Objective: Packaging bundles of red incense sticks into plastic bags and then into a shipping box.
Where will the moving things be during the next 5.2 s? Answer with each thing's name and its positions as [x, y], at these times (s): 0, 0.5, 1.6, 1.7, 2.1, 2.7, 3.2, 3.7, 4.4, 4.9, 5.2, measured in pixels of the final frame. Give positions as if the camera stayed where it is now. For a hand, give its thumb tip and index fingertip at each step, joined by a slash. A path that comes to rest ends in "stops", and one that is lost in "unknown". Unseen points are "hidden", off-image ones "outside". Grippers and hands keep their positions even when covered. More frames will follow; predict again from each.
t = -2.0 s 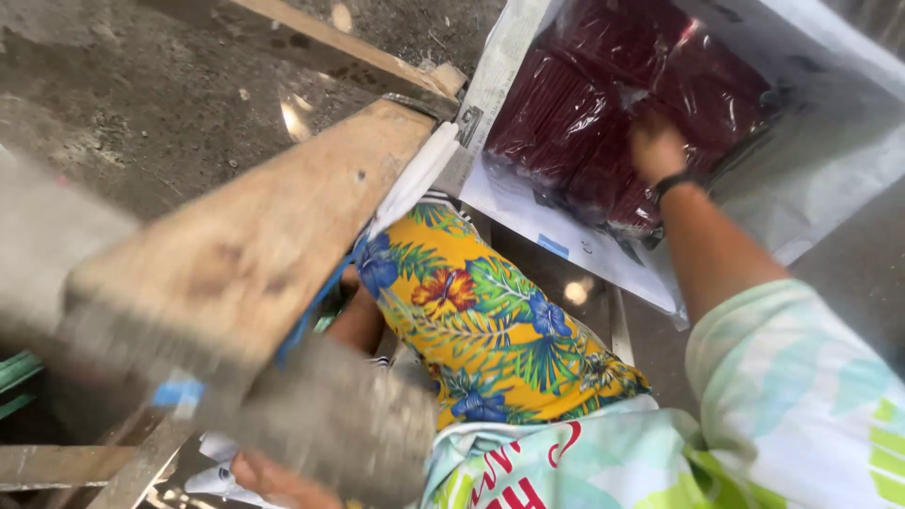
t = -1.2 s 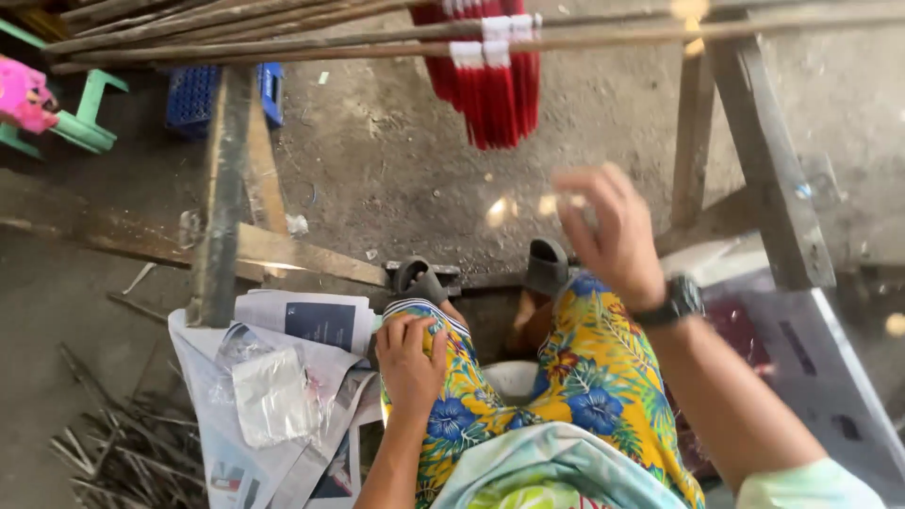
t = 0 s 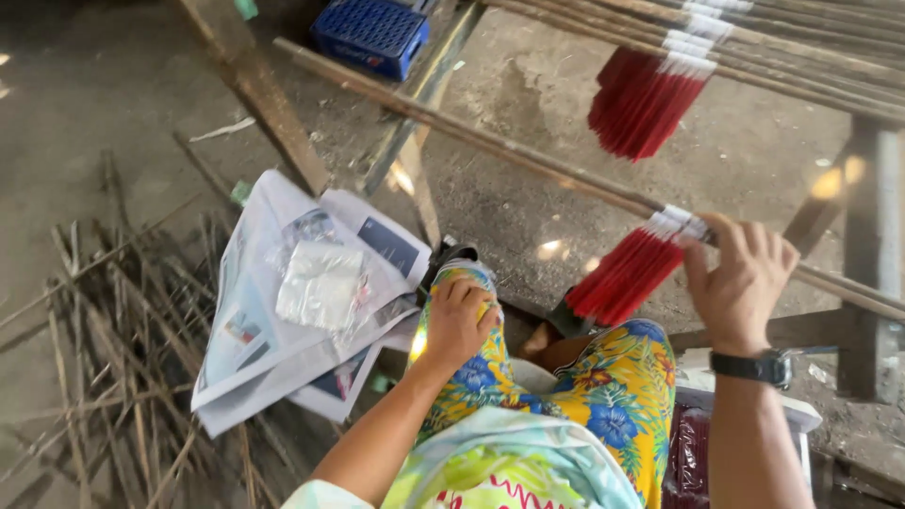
pair of long wooden rods: [608, 195] [633, 191] [591, 185] [589, 184] [606, 184] [627, 185] stops
bundle of red sticks with white tops: [629, 280] [655, 218] [628, 279] [626, 292] [649, 224] [661, 245] stops
bundle of red sticks with white tops: [641, 259] [647, 206] [640, 259] [640, 269] [644, 215] [701, 228] stops
clear plastic bag: hidden [314, 285] [298, 243] [300, 238] [283, 179] [516, 359] [555, 371] [518, 332] [631, 318] [608, 330] [584, 343]
left hand: [499, 307]/[489, 300] [323, 316]/[321, 317] [301, 185]/[279, 210] [295, 180]/[271, 206] [242, 131]/[209, 157] [521, 301]/[520, 303] [536, 341]/[540, 347] [422, 264]/[421, 274] [648, 372]/[625, 362] [614, 209]/[612, 210] [636, 201]/[635, 197]
right hand: [683, 235]/[703, 219] [694, 230]/[712, 217] [680, 232]/[704, 221] [680, 235]/[703, 223] [687, 234]/[712, 219] [512, 353]/[515, 349] [571, 359]/[578, 366] [611, 383]/[617, 385] [647, 350]/[636, 355] [656, 362]/[656, 353] [607, 376]/[602, 375]

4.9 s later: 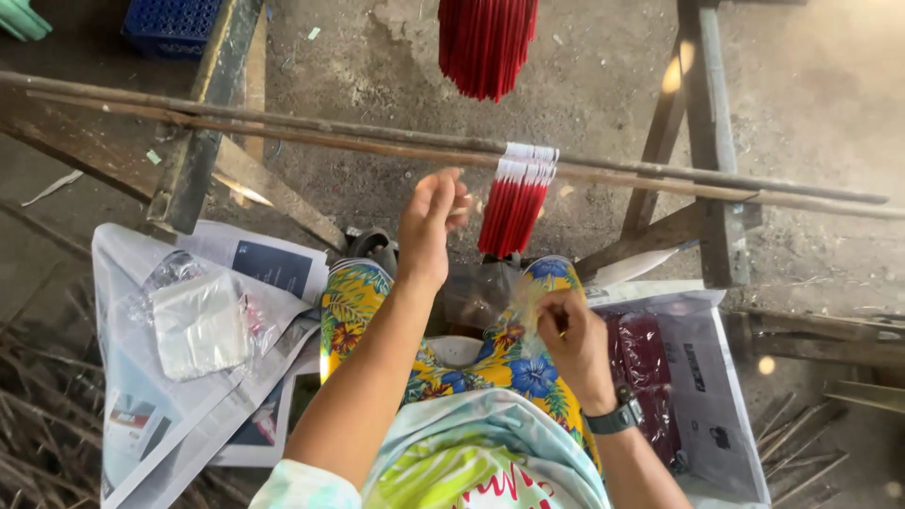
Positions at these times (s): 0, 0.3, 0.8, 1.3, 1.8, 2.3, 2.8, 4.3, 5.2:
bundle of red sticks with white tops: [513, 212] [513, 212] [522, 224] [496, 247] [475, 238] [481, 239] [480, 239] [485, 213] [469, 220]
clear plastic bag: [492, 300] [476, 319] [481, 316] [486, 329] [486, 315] [483, 328] [474, 331] [463, 295] [451, 299]
left hand: [447, 181]/[455, 178] [463, 167]/[468, 160] [558, 212]/[568, 206] [527, 259]/[529, 254] [501, 230]/[501, 210] [507, 233]/[506, 211] [506, 235]/[501, 212] [461, 251]/[468, 240] [438, 269]/[432, 258]
right hand: [546, 315]/[543, 307] [508, 342]/[503, 342] [507, 348]/[502, 343] [509, 299]/[505, 304] [508, 310]/[507, 312] [515, 308]/[517, 312] [511, 306]/[513, 309] [468, 269]/[471, 245] [448, 287]/[456, 282]

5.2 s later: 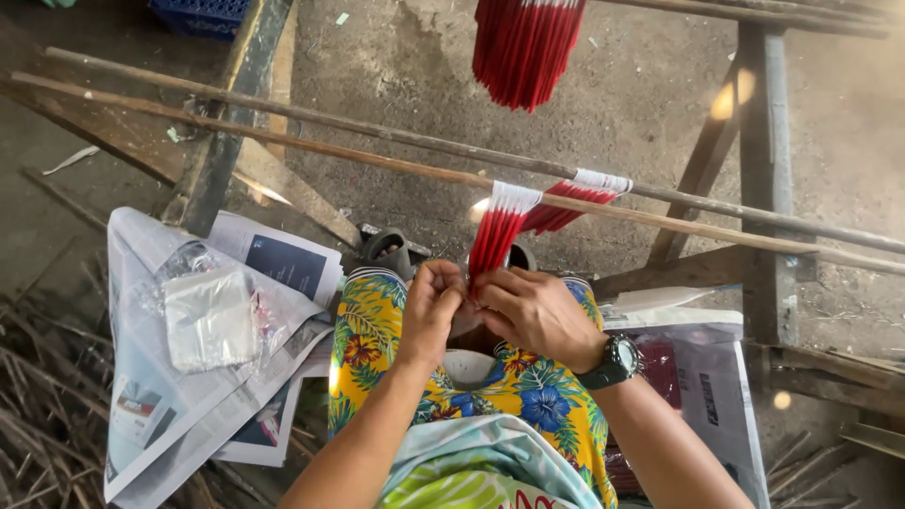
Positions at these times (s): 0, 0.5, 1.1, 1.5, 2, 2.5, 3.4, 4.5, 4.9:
pair of long wooden rods: [460, 163] [460, 163] [460, 163] [460, 163] [460, 163] [460, 163] [460, 163] [437, 368] outside
bundle of red sticks with white tops: [496, 238] [517, 248] [522, 243] [520, 242] [524, 229] [521, 230] [539, 235] [557, 460] outside
bundle of red sticks with white tops: [570, 202] [578, 212] [474, 217] [471, 258] [471, 218] [464, 221] [509, 221] outside outside
clear plastic bag: [472, 320] [507, 319] [508, 303] [498, 314] [495, 313] [496, 311] [502, 299] [521, 463] outside
left hand: [459, 285]/[453, 272] [570, 200]/[602, 175] [498, 223]/[493, 221] [500, 267]/[498, 249] [500, 211]/[485, 194] [488, 207]/[469, 195] [524, 252]/[513, 230] [373, 360]/[356, 353] [360, 501]/[381, 500]
right hand: [472, 311]/[480, 305] [519, 323]/[519, 325] [523, 310]/[517, 308] [511, 314]/[500, 303] [493, 321]/[491, 292] [498, 331]/[490, 290] [522, 295]/[517, 285] outside/[496, 503] outside

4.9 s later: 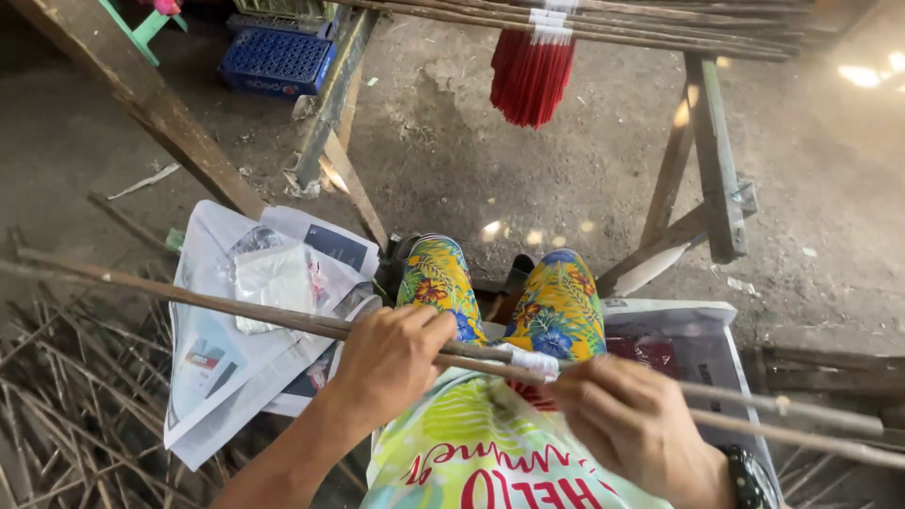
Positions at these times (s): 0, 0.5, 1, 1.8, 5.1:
pair of long wooden rods: [460, 355] [445, 343] [425, 341] [351, 344] outside
bundle of red sticks with white tops: [537, 385] [552, 383] [515, 379] [519, 374] [536, 366]
bundle of red sticks with white tops: [529, 372] [542, 376] [509, 373] [513, 368] [531, 349]
clear plastic bag: [540, 393] [548, 387] [514, 381] [518, 374] [533, 359]
left hand: [425, 350]/[443, 342] [436, 360]/[446, 339] [397, 342]/[402, 325] [255, 301]/[291, 279] outside
right hand: [561, 408]/[547, 391] [538, 360]/[540, 352] [511, 365]/[519, 334] [536, 356]/[535, 345] [574, 309]/[568, 317]

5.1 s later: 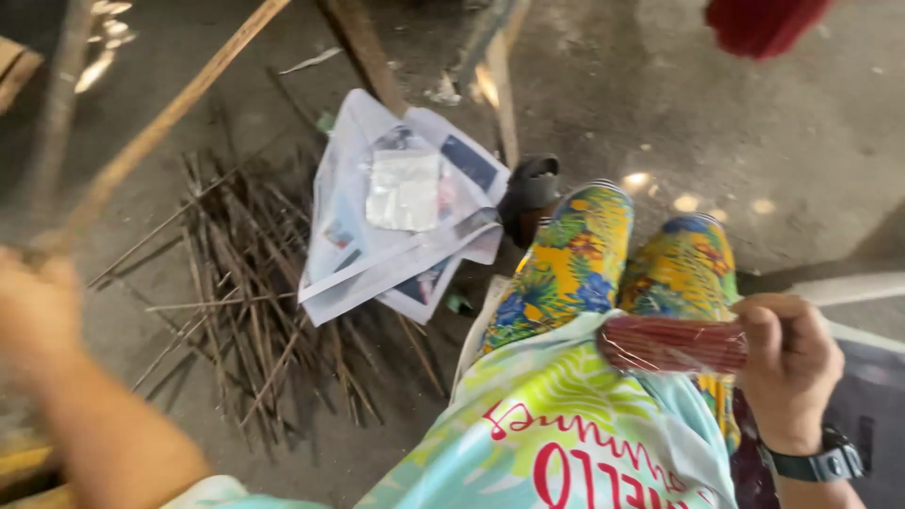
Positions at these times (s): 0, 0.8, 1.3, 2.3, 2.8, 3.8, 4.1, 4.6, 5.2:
bundle of red sticks with white tops: [676, 355] [663, 347] [700, 318] [686, 302] [684, 294] [728, 361] outside outside [764, 484]
bundle of red sticks with white tops: [676, 335] [650, 335] [682, 307] [662, 289] [672, 283] [731, 353] outside outside [777, 480]
clear plastic bag: [676, 346] [670, 341] [694, 310] [687, 278] [684, 270] [572, 360] outside outside [778, 503]
left hand: [82, 263]/[47, 287] [653, 357]/[667, 321] [663, 300]/[682, 291] [676, 286]/[664, 255] [700, 276]/[672, 264] [428, 319]/[408, 281] [515, 209]/[524, 175] [583, 225]/[568, 202] [595, 221]/[575, 205]
right hand: [757, 309]/[741, 313] [752, 304]/[722, 276] [719, 334]/[694, 302] [665, 319]/[657, 298] [636, 313]/[655, 287] [756, 370]/[697, 339] [897, 429]/[869, 411] outside [794, 504]/[760, 493]

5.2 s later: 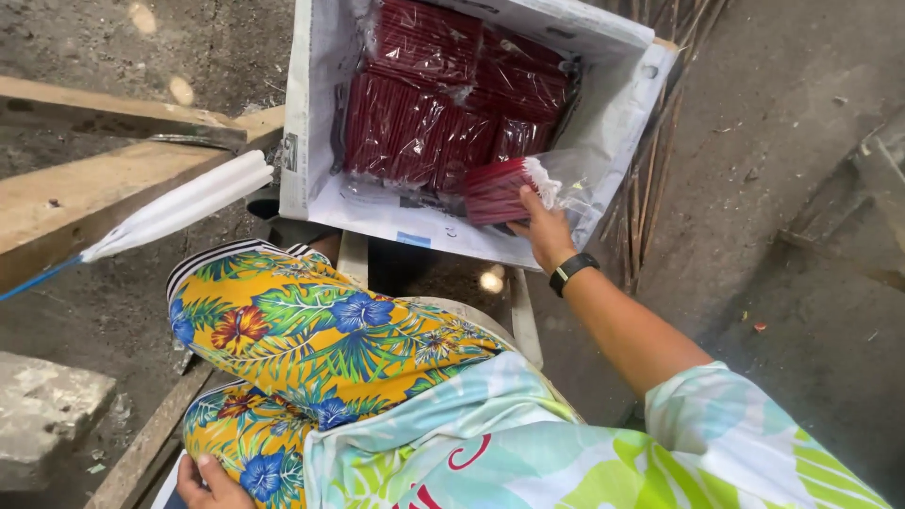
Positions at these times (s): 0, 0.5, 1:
bundle of red sticks with white tops: [506, 199] [531, 202] [536, 103]
bundle of red sticks with white tops: [502, 181] [530, 184] [535, 83]
clear plastic bag: [526, 188] [548, 195] [542, 94]
right hand: [524, 187]/[518, 191] [554, 194]/[546, 194] [568, 102]/[561, 99]

